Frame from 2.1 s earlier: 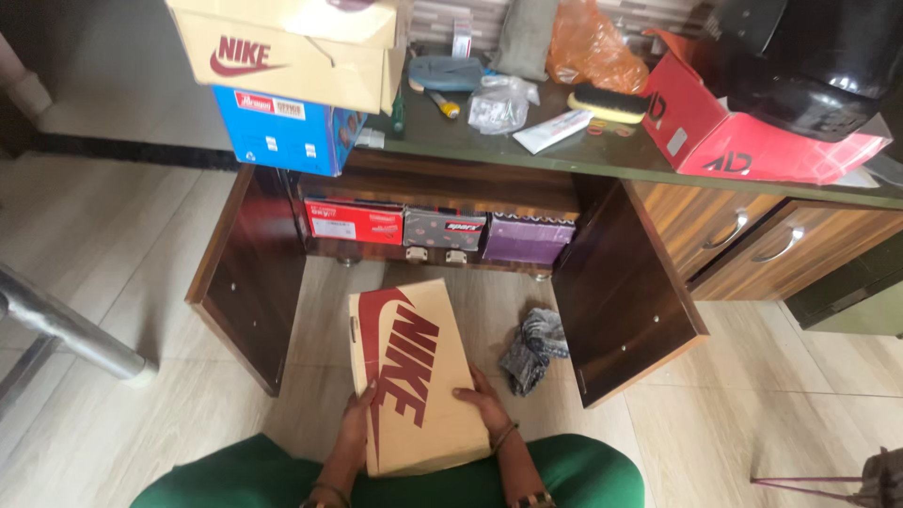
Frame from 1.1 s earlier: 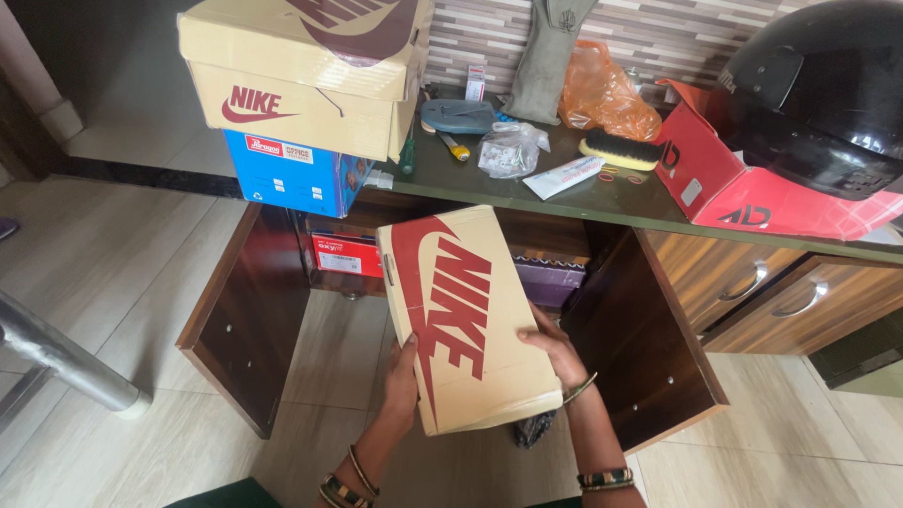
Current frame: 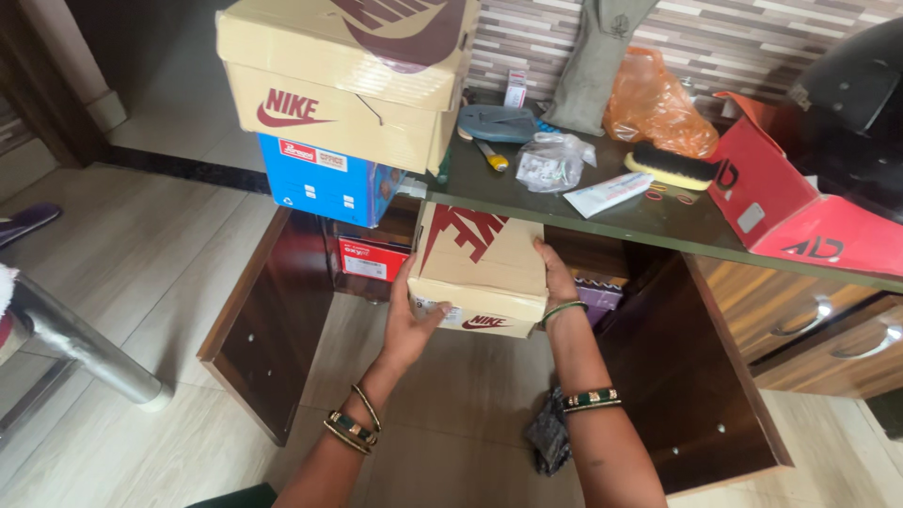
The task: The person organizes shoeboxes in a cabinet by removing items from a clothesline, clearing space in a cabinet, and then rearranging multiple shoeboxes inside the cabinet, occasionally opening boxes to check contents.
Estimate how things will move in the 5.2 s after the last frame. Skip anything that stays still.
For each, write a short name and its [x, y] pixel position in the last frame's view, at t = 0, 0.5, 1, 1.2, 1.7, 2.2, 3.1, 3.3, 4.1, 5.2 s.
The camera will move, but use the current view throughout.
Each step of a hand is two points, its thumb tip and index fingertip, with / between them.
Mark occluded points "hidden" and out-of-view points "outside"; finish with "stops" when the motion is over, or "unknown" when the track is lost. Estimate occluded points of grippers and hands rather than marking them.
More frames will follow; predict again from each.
tan Nike shoebox with white label: [481, 265] [460, 264] [414, 233] [421, 229] [413, 228] [397, 226] stops
tan Nike shoebox: [344, 82] [344, 82] [344, 82] [344, 82] [344, 82] [344, 82] [372, 122] [463, 194] [467, 448] [434, 413]
left hand: [448, 306]/[415, 254] [420, 296]/[383, 254] [399, 359]/[398, 312] [400, 361]/[403, 318] [401, 365]/[407, 325] [403, 374]/[409, 335] [394, 375]/[392, 328] [389, 372]/[388, 326] [406, 392]/[426, 388] [377, 408]/[359, 349]
right hand: [535, 241]/[518, 243] [476, 304]/[508, 267] [429, 235]/[461, 207] [420, 222]/[442, 220] [419, 219]/[443, 230] [472, 185]/[472, 183] [506, 165]/[470, 138] [610, 322]/[571, 274] outside/[538, 477] outside/[363, 444]

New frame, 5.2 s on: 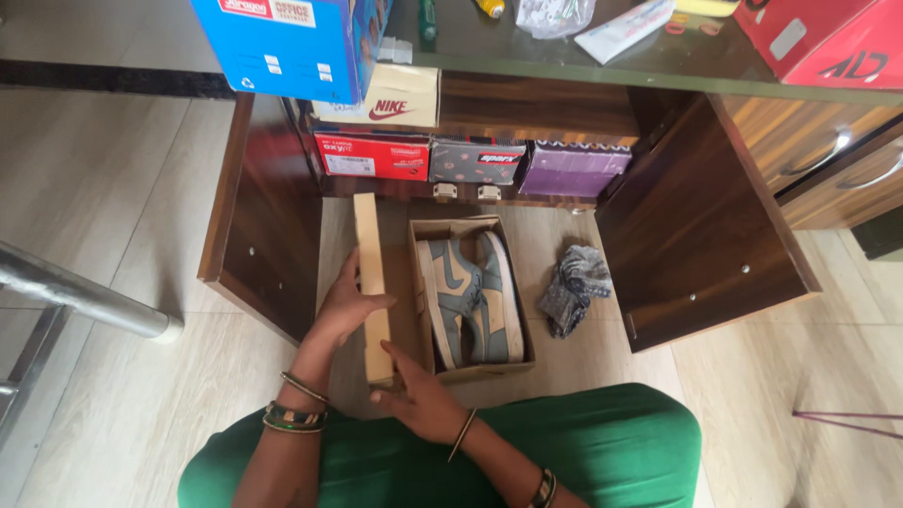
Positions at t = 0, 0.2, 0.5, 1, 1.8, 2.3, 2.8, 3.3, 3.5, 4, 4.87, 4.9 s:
tan Nike shoebox: [451, 296] [449, 298] [450, 296] [452, 295] [449, 292] [475, 289] [470, 296] [463, 296] [464, 304] [464, 311] [505, 291] [508, 282]
left hand: [392, 300]/[360, 247] [388, 303]/[365, 253] [396, 300]/[369, 254] [387, 274]/[368, 260] [359, 271]/[362, 282] [417, 298]/[419, 301] [451, 324]/[422, 287] [465, 310]/[434, 269] [469, 333]/[453, 293] [440, 333]/[435, 323] [461, 345]/[430, 288] [462, 339]/[434, 281]
right hand: [375, 394]/[387, 334] [384, 385]/[388, 339] [389, 379]/[405, 329] [397, 348]/[394, 325] [422, 341]/[412, 318] [549, 325]/[532, 308] [531, 332]/[541, 324] [503, 278]/[536, 249] [483, 311]/[505, 279] [501, 326]/[491, 324] [543, 349]/[546, 305] [546, 345]/[547, 301]

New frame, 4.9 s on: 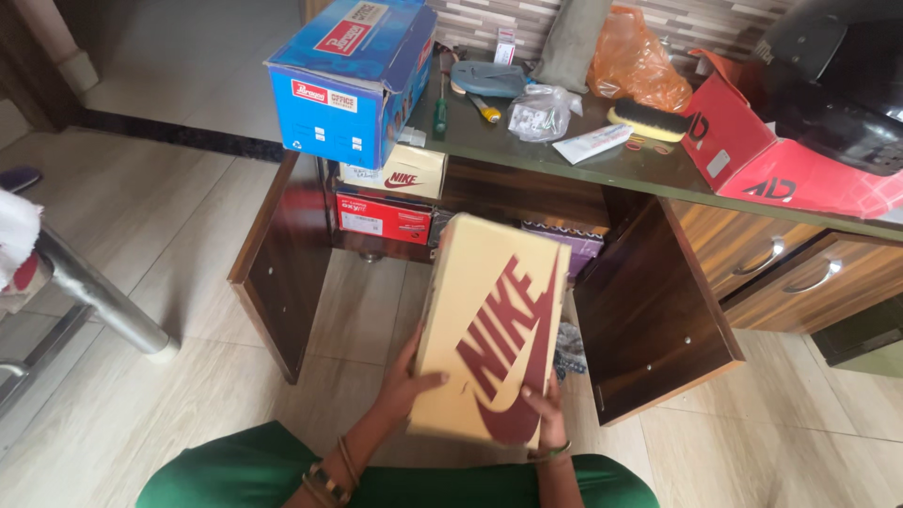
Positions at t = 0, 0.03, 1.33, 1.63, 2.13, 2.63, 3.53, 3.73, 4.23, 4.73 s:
tan Nike shoebox: [491, 332] [494, 323] [506, 213] [506, 211] [493, 197] [491, 183] [506, 179] stops
blue Paragon shoebox: [350, 82] [350, 82] [350, 82] [350, 82] [350, 82] [350, 82] [319, 51] [309, 53] [386, 239] [459, 341]
left hand: [446, 377]/[425, 325] [448, 371]/[429, 319] [464, 244]/[441, 216] [463, 243]/[440, 216] [439, 301]/[428, 249] [424, 308]/[423, 267] [408, 325]/[406, 286] [408, 328]/[402, 288] [348, 293]/[357, 260] [426, 346]/[429, 345]
right hand: [521, 390]/[527, 352] [523, 386]/[529, 348] [564, 199]/[548, 198] [497, 256]/[527, 223] [485, 231]/[507, 181] [489, 208]/[513, 166] [406, 65]/[414, 94] [396, 83]/[405, 104] [496, 321]/[472, 316] [541, 373]/[522, 351]

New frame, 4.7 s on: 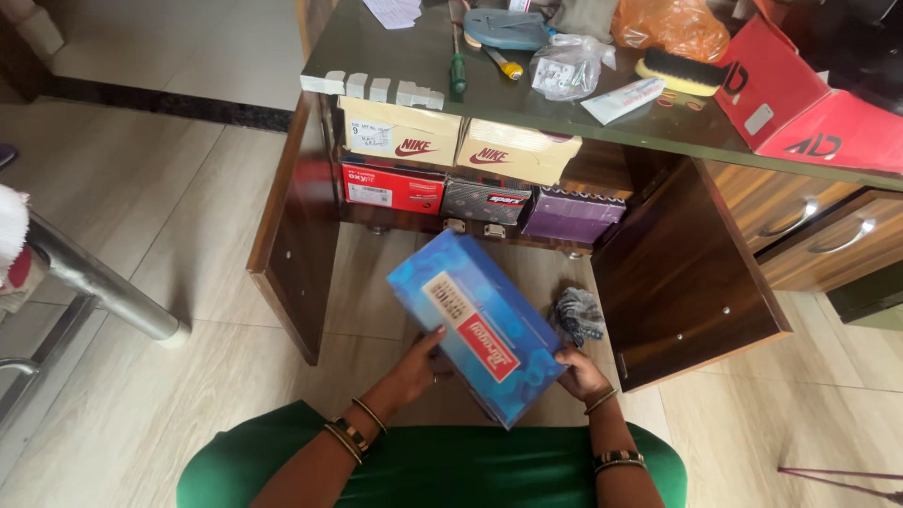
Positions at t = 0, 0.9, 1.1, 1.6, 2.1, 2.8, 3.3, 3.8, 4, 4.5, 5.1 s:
blue Paragon shoebox: [477, 327] [455, 321] [451, 321] [455, 321] [461, 311] [468, 311] [465, 318] stops
left hand: [439, 331]/[441, 328] [398, 300]/[407, 300] [404, 306]/[404, 302] [403, 289]/[407, 288] [442, 307]/[415, 275] [458, 339]/[432, 302] [465, 324]/[453, 289] [499, 306]/[482, 277] [498, 308]/[482, 279] [490, 311]/[466, 285] [504, 330]/[478, 296]
right hand: [558, 354]/[535, 331] [466, 406]/[453, 370] [492, 342]/[490, 328] [533, 325]/[529, 325] [542, 317]/[525, 324] [508, 332]/[519, 319] [512, 334]/[516, 331] [509, 342]/[514, 337] [504, 338]/[520, 327] [515, 350]/[522, 359] [519, 353]/[521, 354]

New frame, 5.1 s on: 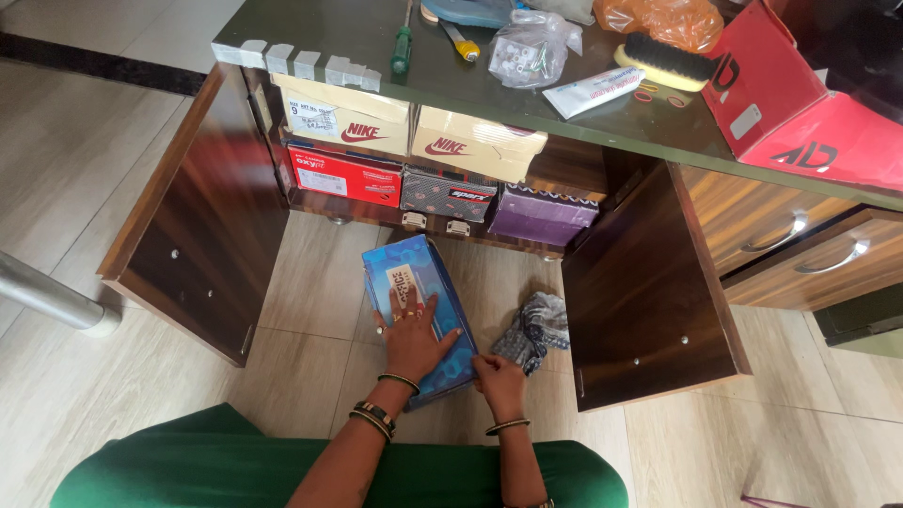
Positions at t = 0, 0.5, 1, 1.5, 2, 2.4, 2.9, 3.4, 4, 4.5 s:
blue Paragon shoebox: [419, 320] [419, 320] [419, 322] [420, 327] [506, 307] [552, 257] [594, 223] [587, 179] [571, 167] [572, 169]
left hand: [457, 333]/[432, 294] [459, 339]/[436, 296] [445, 331]/[416, 301] [407, 354]/[391, 332] [459, 360]/[451, 307] [501, 299]/[501, 251] [542, 230]/[541, 206] [533, 258]/[519, 224] [508, 194]/[499, 170] [498, 185]/[500, 162]
right hand: [474, 357]/[477, 358] [476, 360]/[479, 365] [468, 353]/[475, 346] [454, 364]/[465, 353] [512, 397]/[534, 377] [550, 341]/[568, 330] [568, 287]/[643, 287] [562, 190]/[617, 173] [552, 179]/[601, 146] [555, 184]/[589, 152]

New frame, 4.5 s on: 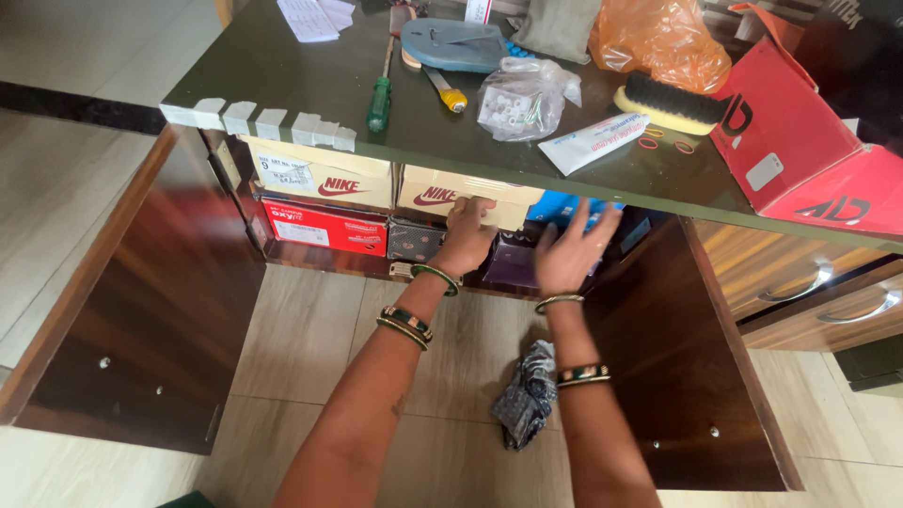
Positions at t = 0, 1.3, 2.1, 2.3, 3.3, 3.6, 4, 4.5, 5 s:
purple patterned shoebox: [514, 261] [542, 266] stops
left hand: [491, 228]/[492, 204] [385, 377]/[387, 337] [380, 367]/[380, 329] [368, 356]/[365, 317] [408, 379]/[409, 348] [477, 314]/[472, 303] [485, 278]/[484, 275] [471, 257]/[484, 271] [471, 269]/[479, 279]
right hand: [552, 228]/[588, 195] [546, 250]/[549, 249] [476, 289]/[472, 284] [411, 284]/[404, 278] [572, 328]/[575, 318] [553, 330]/[558, 317] [531, 341]/[531, 327] [532, 335]/[531, 324] [544, 294]/[554, 286]

